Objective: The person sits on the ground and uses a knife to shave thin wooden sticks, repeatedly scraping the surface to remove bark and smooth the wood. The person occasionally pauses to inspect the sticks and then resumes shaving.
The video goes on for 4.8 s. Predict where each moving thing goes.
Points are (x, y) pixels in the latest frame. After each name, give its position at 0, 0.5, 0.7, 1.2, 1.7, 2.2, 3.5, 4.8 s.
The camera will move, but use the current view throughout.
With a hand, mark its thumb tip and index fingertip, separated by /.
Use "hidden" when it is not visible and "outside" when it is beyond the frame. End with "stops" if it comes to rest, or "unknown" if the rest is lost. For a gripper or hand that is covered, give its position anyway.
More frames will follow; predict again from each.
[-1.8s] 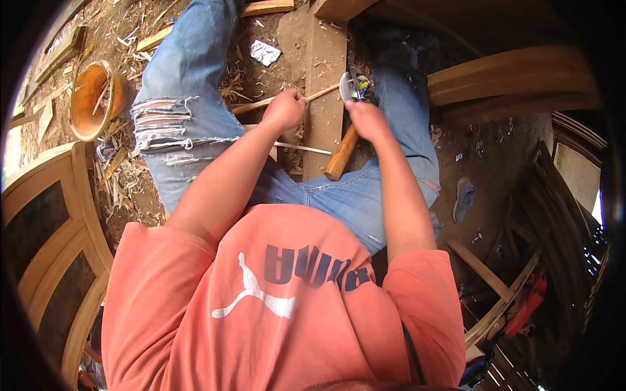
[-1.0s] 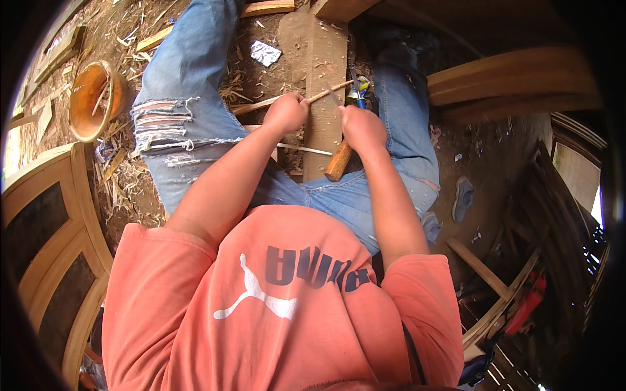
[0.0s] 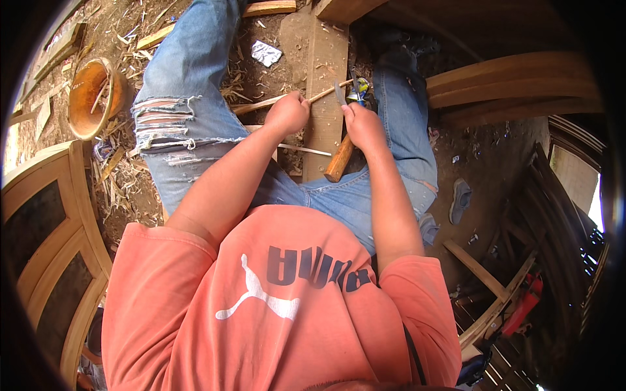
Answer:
curved-blade knife: (340, 97) (337, 83) (359, 81) (335, 84) (325, 92) (333, 84) (382, 76) (344, 81)
right hand: (345, 107)/(349, 115) (343, 91)/(349, 103) (363, 87)/(365, 96) (343, 93)/(348, 101) (332, 102)/(339, 111) (340, 92)/(344, 104) (380, 85)/(382, 95) (349, 90)/(352, 101)

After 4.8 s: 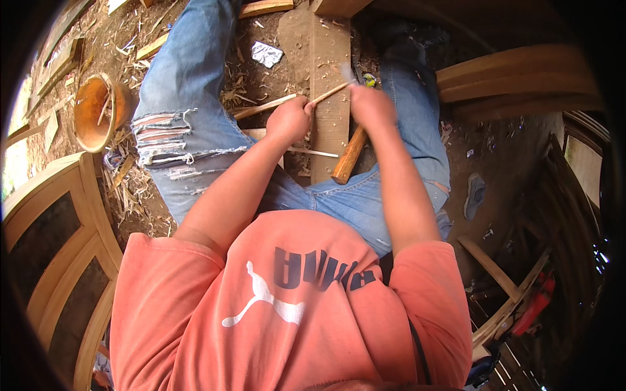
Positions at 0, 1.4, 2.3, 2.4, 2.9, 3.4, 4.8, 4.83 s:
curved-blade knife: (350, 77) (383, 69) (334, 82) (356, 72) (324, 88) (395, 77) hidden hidden
right hand: (355, 87)/(360, 98) (384, 79)/(386, 88) (342, 94)/(348, 105) (362, 83)/(365, 92) (330, 95)/(339, 106) (393, 90)/(387, 97) (344, 126)/(341, 113) (344, 123)/(341, 111)

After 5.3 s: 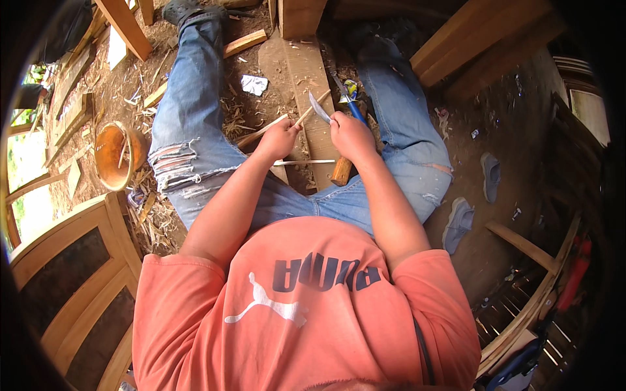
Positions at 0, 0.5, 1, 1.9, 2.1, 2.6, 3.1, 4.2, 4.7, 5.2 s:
thin wooden stick: (311, 109) (311, 110) (312, 109) (314, 104) (314, 101) (313, 102) (313, 102) (312, 99) (317, 98) (318, 100)
curved-blade knife: (320, 109) (301, 121) (307, 114) (304, 112) (305, 109) (299, 112) (300, 109) (297, 109) (318, 93) (312, 97)
right hand: (330, 122)/(333, 126) (318, 125)/(324, 132) (324, 118)/(329, 127) (321, 117)/(326, 127) (321, 117)/(324, 127) (316, 119)/(320, 127) (311, 119)/(319, 129) (312, 117)/(319, 126) (324, 104)/(330, 116) (322, 107)/(326, 119)

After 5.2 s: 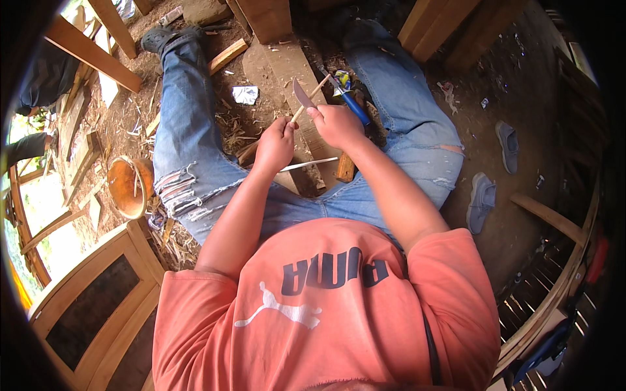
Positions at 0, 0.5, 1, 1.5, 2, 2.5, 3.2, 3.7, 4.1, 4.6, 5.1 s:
thin wooden stick: (309, 99) (304, 102) (302, 100) (302, 101) (304, 107) (288, 117) (297, 116) (295, 119) (299, 120) (294, 122) (294, 125)
curved-blade knife: (303, 97) (318, 86) (300, 98) (327, 80) (327, 81) (292, 88) (294, 83) (296, 88) (301, 90) (296, 79) (294, 81)
left hand: (291, 123)/(293, 128) (288, 123)/(290, 129) (287, 123)/(289, 129) (286, 125)/(288, 130) (289, 130)/(290, 134) (289, 117)/(287, 96) (582, 139)/(536, 31) unknown
right hand: (315, 105)/(322, 116) (317, 101)/(323, 115) (317, 102)/(321, 114) (324, 96)/(328, 108) (327, 94)/(333, 104) (301, 116)/(307, 113) (303, 110)/(306, 110) (304, 110)/(308, 108) (305, 109)/(309, 108) (303, 107)/(307, 108) (306, 112)/(304, 111)

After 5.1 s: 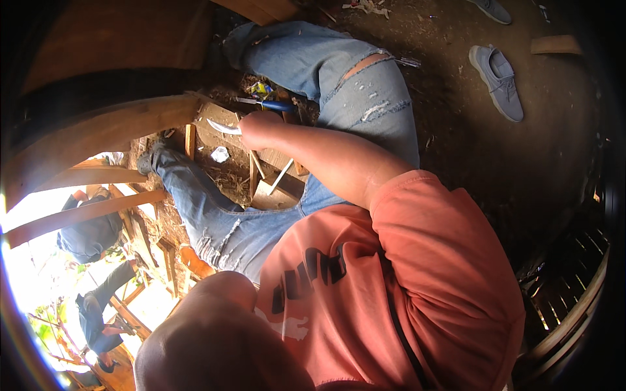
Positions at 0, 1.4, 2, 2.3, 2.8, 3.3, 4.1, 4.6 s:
thin wooden stick: (253, 154) (250, 144) (251, 140) (251, 140) (251, 143) (243, 143) (257, 143) (236, 140)
curved-blade knife: (225, 128) (229, 104) (232, 110) (232, 110) (231, 112) (232, 116) (244, 127) (233, 108)
left hand: outside/(209, 365) (238, 157)/(239, 159) (256, 161)/(262, 169) (259, 162)/(265, 167) (262, 163)/(267, 170) (252, 161)/(261, 164) (241, 154)/(242, 144) (222, 153)/(226, 150)
right hand: (252, 140)/(253, 138) (253, 119)/(253, 117) (255, 122)/(256, 118) (254, 122)/(255, 118) (256, 124)/(255, 120) (253, 129)/(256, 123) (255, 147)/(255, 141) (247, 126)/(246, 113)

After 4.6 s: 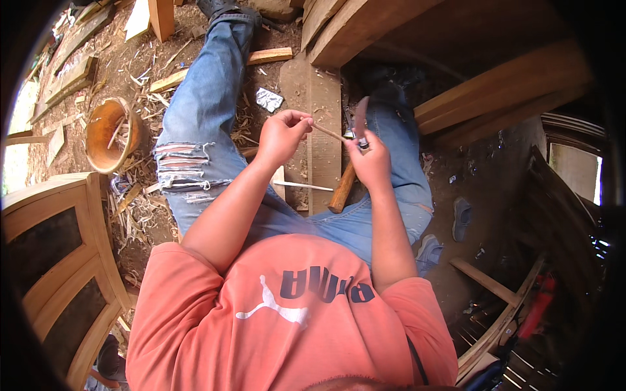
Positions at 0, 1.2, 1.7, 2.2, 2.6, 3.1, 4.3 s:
curved-blade knife: (360, 121) (328, 139) (329, 136) (325, 133) (343, 126) (334, 125) (336, 127)
left hand: (311, 122)/(310, 122) (308, 149)/(302, 149) (308, 151)/(303, 152) (308, 151)/(303, 151) (306, 152)/(303, 153) (308, 150)/(303, 151) (303, 151)/(301, 151)
right hand: (350, 142)/(356, 133) (331, 149)/(336, 162) (335, 143)/(340, 156) (333, 140)/(338, 152) (340, 135)/(344, 149) (334, 137)/(337, 151) (330, 139)/(331, 154)

